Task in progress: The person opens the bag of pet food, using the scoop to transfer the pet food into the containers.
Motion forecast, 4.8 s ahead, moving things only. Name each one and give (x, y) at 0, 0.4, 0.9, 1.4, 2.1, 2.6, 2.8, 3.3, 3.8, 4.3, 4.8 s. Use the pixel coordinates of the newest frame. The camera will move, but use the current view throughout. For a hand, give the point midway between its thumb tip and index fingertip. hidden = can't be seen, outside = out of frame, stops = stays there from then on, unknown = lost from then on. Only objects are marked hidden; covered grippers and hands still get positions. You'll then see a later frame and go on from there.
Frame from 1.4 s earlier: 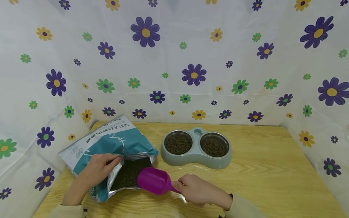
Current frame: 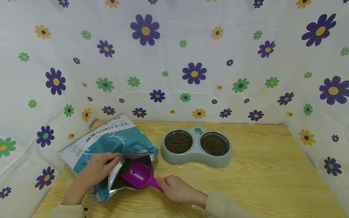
purple plastic scoop: (142, 176) (145, 178) (150, 179) (151, 172) (191, 153) (221, 145) (226, 144) (229, 143) (230, 143) (226, 144) (231, 144)
right hand: (155, 182) (161, 185) (167, 187) (170, 184) (203, 168) (226, 159) (232, 157) stops

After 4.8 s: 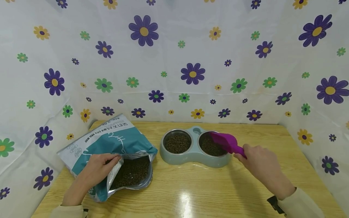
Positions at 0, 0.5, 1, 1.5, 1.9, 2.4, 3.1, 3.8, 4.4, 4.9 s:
purple plastic scoop: (229, 144) (233, 139) (216, 146) (180, 170) (164, 177) (157, 177) (144, 177) (145, 178) (153, 174) (157, 165)
right hand: (231, 155) (235, 151) (226, 158) (197, 177) (181, 182) (165, 184) (154, 179) (159, 182) (170, 182) (177, 177)

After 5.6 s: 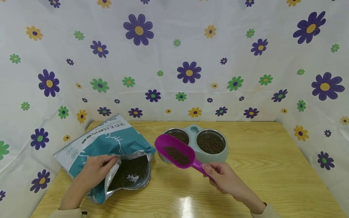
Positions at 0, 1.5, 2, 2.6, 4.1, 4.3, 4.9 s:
purple plastic scoop: (181, 155) (229, 139) (228, 137) (229, 135) (181, 167) (173, 174) (157, 182)
right hand: (196, 167) (234, 146) (234, 145) (233, 145) (201, 172) (192, 178) (169, 188)

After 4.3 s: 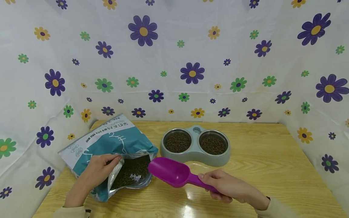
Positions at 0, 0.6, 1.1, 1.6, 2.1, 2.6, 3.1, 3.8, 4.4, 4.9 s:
purple plastic scoop: (176, 174) (159, 181) (148, 181) (142, 177) (141, 176) (146, 180) (152, 177) (170, 163) (220, 148) (229, 141)
right hand: (194, 178) (171, 187) (158, 182) (151, 179) (154, 182) (163, 186) (170, 185) (188, 175) (231, 160) (237, 151)

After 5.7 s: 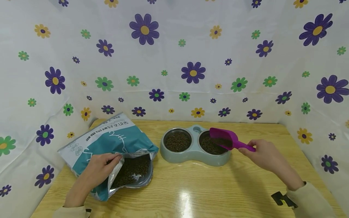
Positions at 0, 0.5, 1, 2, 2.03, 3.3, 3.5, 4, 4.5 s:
purple plastic scoop: (228, 139) (227, 140) (231, 135) (173, 172) (170, 172) (140, 176) (140, 176) (146, 177) (148, 176)
right hand: (232, 149) (233, 152) (235, 152) (189, 180) (187, 181) (149, 180) (153, 182) (161, 186) (166, 186)

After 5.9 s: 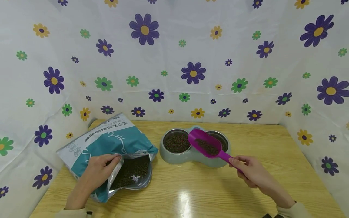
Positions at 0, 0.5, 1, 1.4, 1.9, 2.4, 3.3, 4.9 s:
purple plastic scoop: (210, 147) (227, 145) (227, 143) (227, 142) (228, 140) (258, 147) (259, 160) (257, 163)
left hand: (120, 154) (120, 154) (120, 154) (120, 154) (120, 155) (121, 155) (116, 179) (115, 186)
right hand: (220, 160) (233, 154) (232, 153) (232, 155) (233, 155) (258, 158) (256, 178) (210, 170)

